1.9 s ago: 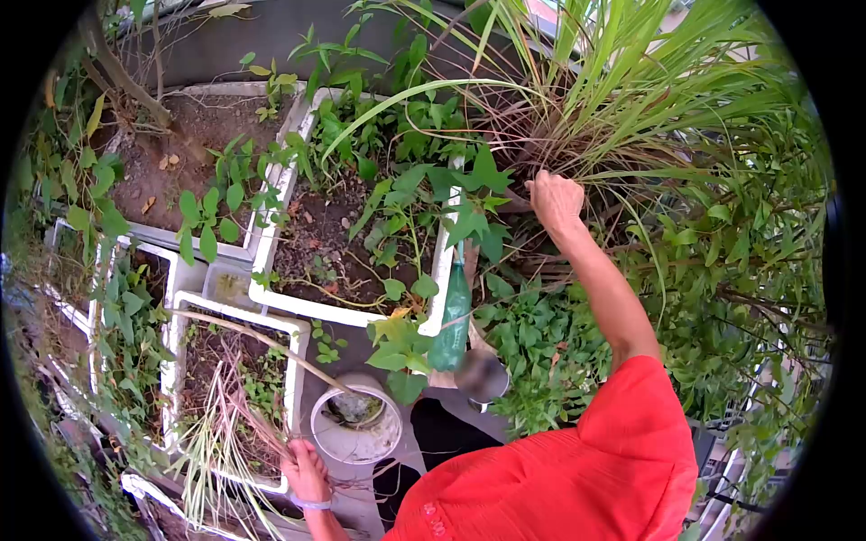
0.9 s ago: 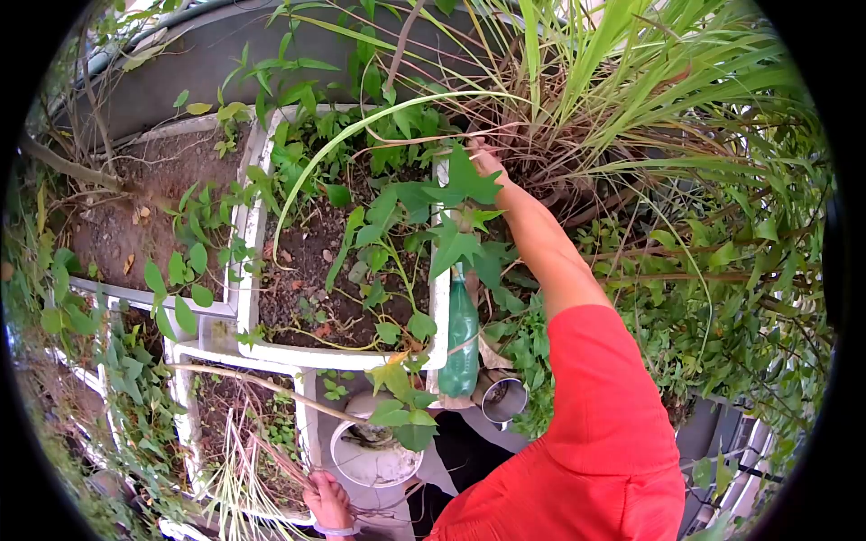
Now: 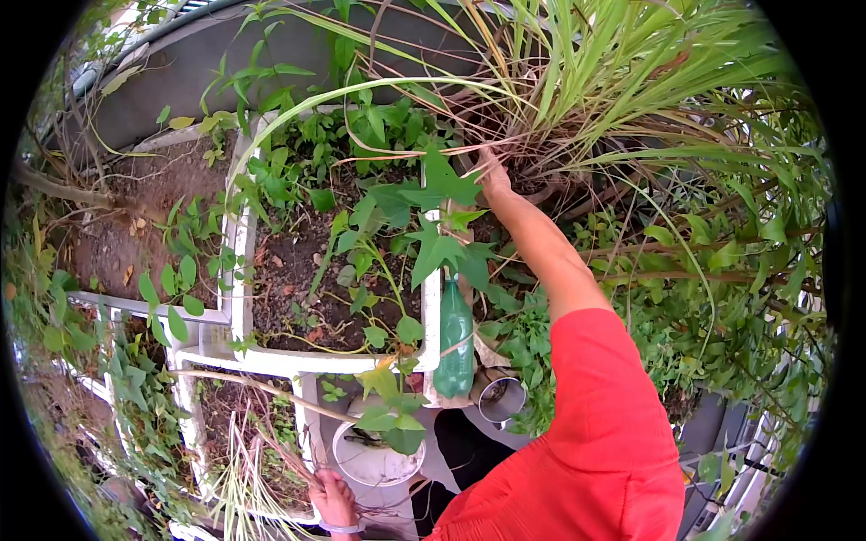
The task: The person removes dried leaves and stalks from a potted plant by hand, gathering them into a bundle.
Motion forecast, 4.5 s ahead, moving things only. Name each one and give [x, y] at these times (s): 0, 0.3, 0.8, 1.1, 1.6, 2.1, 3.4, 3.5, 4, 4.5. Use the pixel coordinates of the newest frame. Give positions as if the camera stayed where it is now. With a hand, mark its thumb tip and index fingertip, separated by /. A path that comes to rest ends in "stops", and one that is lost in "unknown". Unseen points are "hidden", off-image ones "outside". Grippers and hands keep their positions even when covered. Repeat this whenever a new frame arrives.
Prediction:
bundle of dried brown leaves: [300, 471] [305, 467] [314, 472] [325, 474] [329, 432] [490, 243] hidden hidden hidden [266, 493]
left hand: [324, 470]/[336, 482] [326, 469]/[338, 480] [326, 471]/[341, 482] [333, 470]/[347, 480] [345, 434]/[364, 448] [504, 240]/[504, 253] [483, 199]/[476, 197] [481, 189]/[474, 186] [493, 211]/[486, 209] [276, 501]/[316, 497]
right hand: [502, 166]/[488, 160] [485, 177]/[490, 172] [481, 164]/[493, 158] [478, 172]/[488, 167] [490, 179]/[496, 173] [500, 183]/[500, 175] [494, 181]/[506, 179] [496, 170]/[511, 177] [496, 151]/[514, 150] [369, 292]/[390, 265]

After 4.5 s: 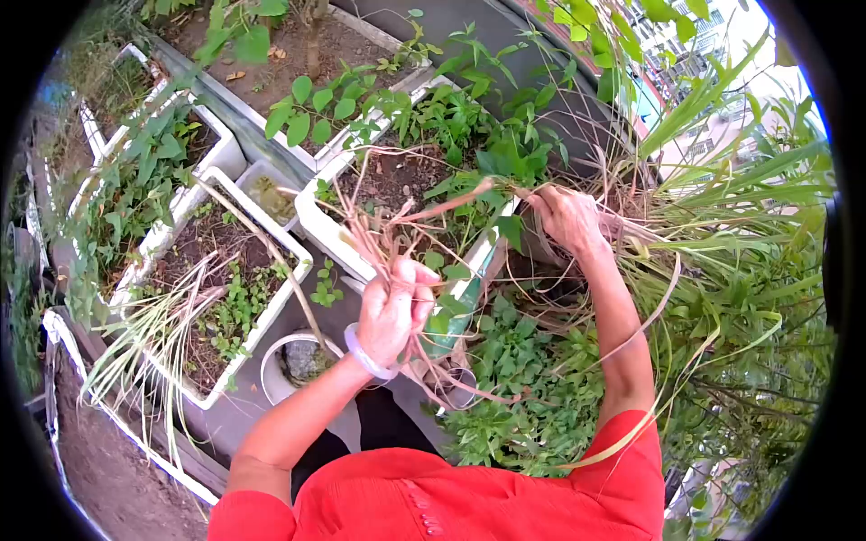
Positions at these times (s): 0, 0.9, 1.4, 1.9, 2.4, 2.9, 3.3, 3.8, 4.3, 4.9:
bundle of dried brown leaves: [386, 257] outside [117, 492] [188, 405] [231, 356] [227, 342] [225, 349] [219, 372] [238, 389] [208, 426]
long green lemongrass stalk: [625, 227] [195, 304] [184, 247] stops
right hand: [533, 198]/[544, 197] [137, 415]/[131, 399] [277, 373]/[290, 372] [522, 328]/[522, 327] [601, 239]/[602, 243] [599, 203]/[608, 216] [584, 179]/[597, 177] [618, 203]/[620, 214] [613, 199]/[613, 205] [581, 243]/[585, 237]

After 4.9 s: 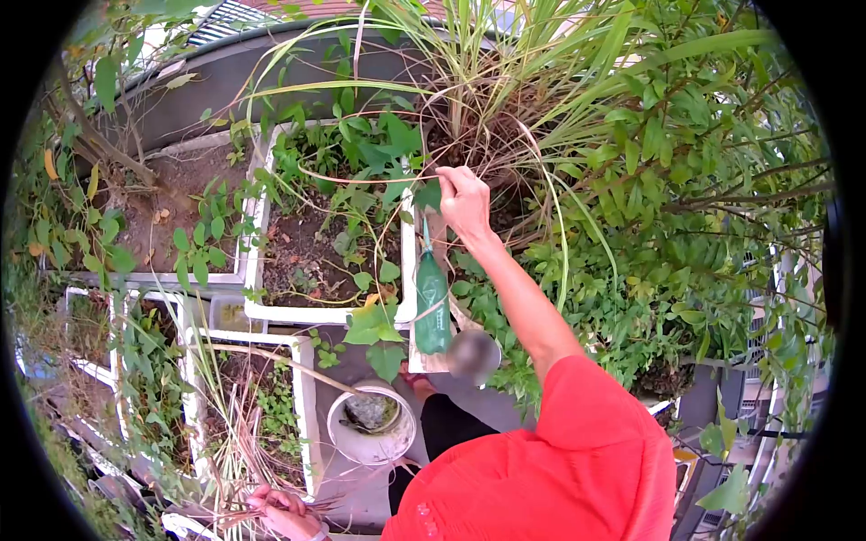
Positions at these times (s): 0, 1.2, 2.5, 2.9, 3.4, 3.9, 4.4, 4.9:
bundle of dried brown leaves: [260, 511] [268, 446] [309, 356] [287, 375] [488, 181] [501, 78] [480, 86] [481, 94]
left hand: [247, 498]/[266, 491] [263, 437]/[286, 428] [315, 345]/[342, 361] [285, 388]/[277, 379] [526, 187]/[530, 180] [501, 80]/[498, 76] [475, 77]/[474, 71] [473, 84]/[469, 80]
right hand: [443, 181]/[443, 171] [476, 68]/[494, 58] [497, 314]/[495, 309] [507, 297]/[502, 290] [515, 145]/[533, 138] [503, 129]/[505, 114] [504, 134]/[510, 143] [523, 177]/[518, 184]

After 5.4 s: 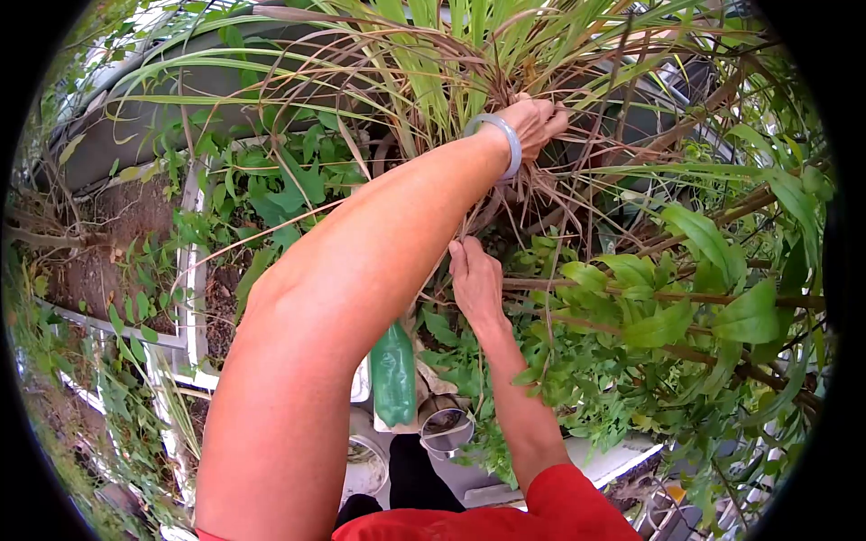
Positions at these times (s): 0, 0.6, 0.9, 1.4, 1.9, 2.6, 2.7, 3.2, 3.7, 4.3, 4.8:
bundle of dried brown leaves: [521, 128] [478, 100] [474, 100] [475, 105] [476, 103] [477, 106] [476, 104] [441, 104] [421, 111] [449, 97] [441, 102]
left hand: [524, 137]/[540, 125] [479, 87]/[497, 75] [469, 85]/[494, 72] [471, 88]/[491, 76] [471, 94]/[491, 82] [478, 102]/[492, 85] [472, 97]/[485, 82] [440, 103]/[440, 93] [419, 108]/[414, 101] [447, 108]/[442, 100] [442, 118]/[432, 113]
right hand: [457, 244]/[460, 250] [497, 323]/[491, 338] [491, 330]/[488, 345] [505, 230]/[503, 207] [485, 215]/[492, 220] [482, 229]/[486, 231] [480, 226]/[483, 230] [479, 244]/[481, 255] [489, 213]/[494, 215] [481, 190]/[486, 188] [483, 225]/[488, 226]

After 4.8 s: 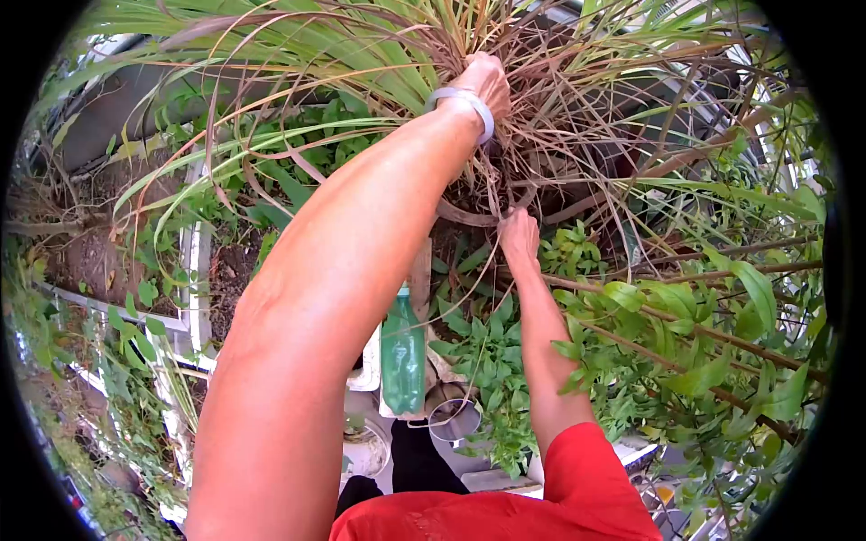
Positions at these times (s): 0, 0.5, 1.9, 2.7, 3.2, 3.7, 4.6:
bundle of dried brown leaves: [480, 84] [471, 96] outside [216, 524] [274, 457] [346, 435] [346, 381]
left hand: [480, 101]/[469, 94] [475, 100]/[466, 94] outside [220, 528]/[211, 525] [307, 479]/[301, 473] [361, 430]/[377, 434] [369, 388]/[378, 371]
right hand: [510, 216]/[514, 217] [520, 276]/[518, 287] [254, 506]/[255, 496] [393, 440]/[391, 427] [484, 279]/[490, 280] [382, 421]/[363, 418] [374, 371]/[369, 368]

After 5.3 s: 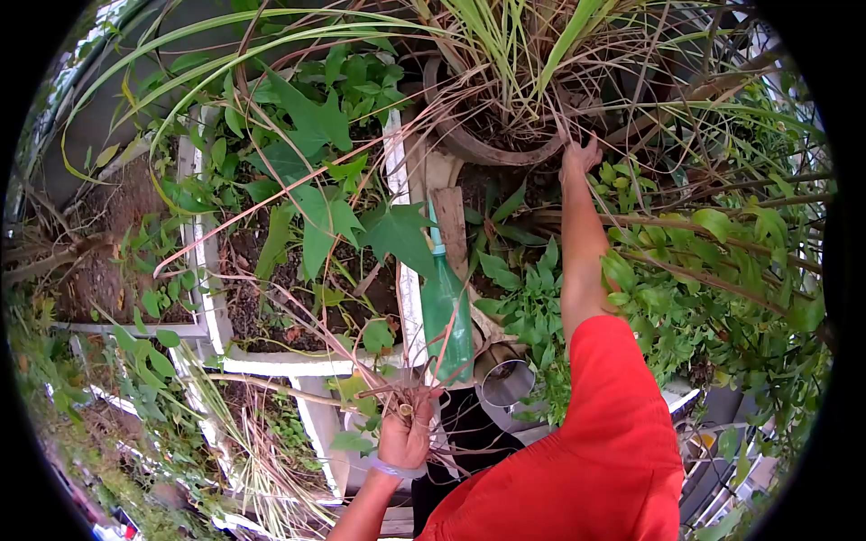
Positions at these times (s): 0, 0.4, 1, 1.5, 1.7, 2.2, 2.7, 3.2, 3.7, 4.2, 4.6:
bundle of dried brown leaves: [399, 395] [402, 409] [569, 218] [528, 73] [518, 65] [561, 123] [413, 333] [357, 361] [366, 359] [361, 377] [383, 356]
left hand: [425, 396]/[435, 393] [431, 415]/[445, 408] [595, 220]/[606, 199] [539, 89]/[542, 73] [531, 79]/[532, 69] [575, 130]/[583, 110] [433, 332]/[453, 332] [377, 360]/[398, 375] [395, 363]/[417, 365] [383, 374]/[405, 381] [404, 350]/[425, 359]
right hand: [574, 137]/[588, 133] [564, 160]/[561, 171] [547, 206]/[544, 209] [564, 214]/[557, 228] [563, 151]/[558, 170] [578, 312]/[574, 327] [450, 373]/[450, 392] [527, 215]/[531, 204] [538, 229]/[542, 223] [519, 214]/[522, 216] [503, 202]/[506, 214]

